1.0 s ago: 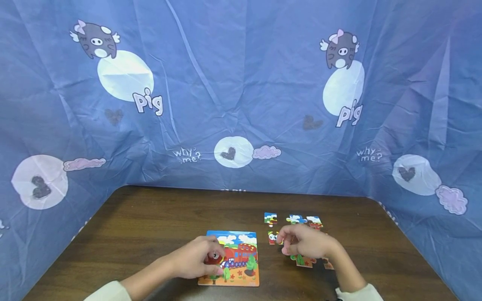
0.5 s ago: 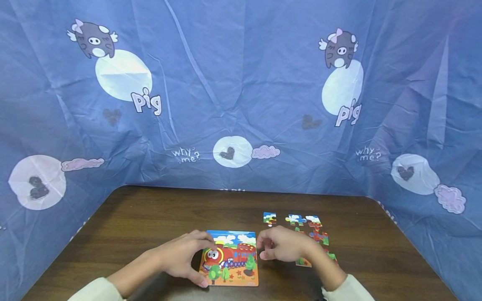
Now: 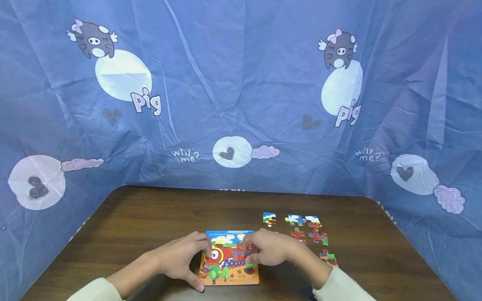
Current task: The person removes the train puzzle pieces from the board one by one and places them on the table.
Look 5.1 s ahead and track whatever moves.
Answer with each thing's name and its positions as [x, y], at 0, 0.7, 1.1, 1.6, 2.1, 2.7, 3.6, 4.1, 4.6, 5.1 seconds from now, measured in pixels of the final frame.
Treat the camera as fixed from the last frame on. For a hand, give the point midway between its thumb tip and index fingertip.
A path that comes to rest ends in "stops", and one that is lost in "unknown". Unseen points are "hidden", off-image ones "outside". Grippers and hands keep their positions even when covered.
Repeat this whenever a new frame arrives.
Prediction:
corner puzzle piece with green trees: [213, 273] [213, 273] [214, 272] [215, 271] [218, 271] [231, 266] [265, 255] [276, 256] [279, 259] [279, 260]
right hand: [242, 253] [221, 265] [218, 267] [219, 266] [218, 258] [232, 250] [264, 243] [275, 243] [278, 246] [278, 247]

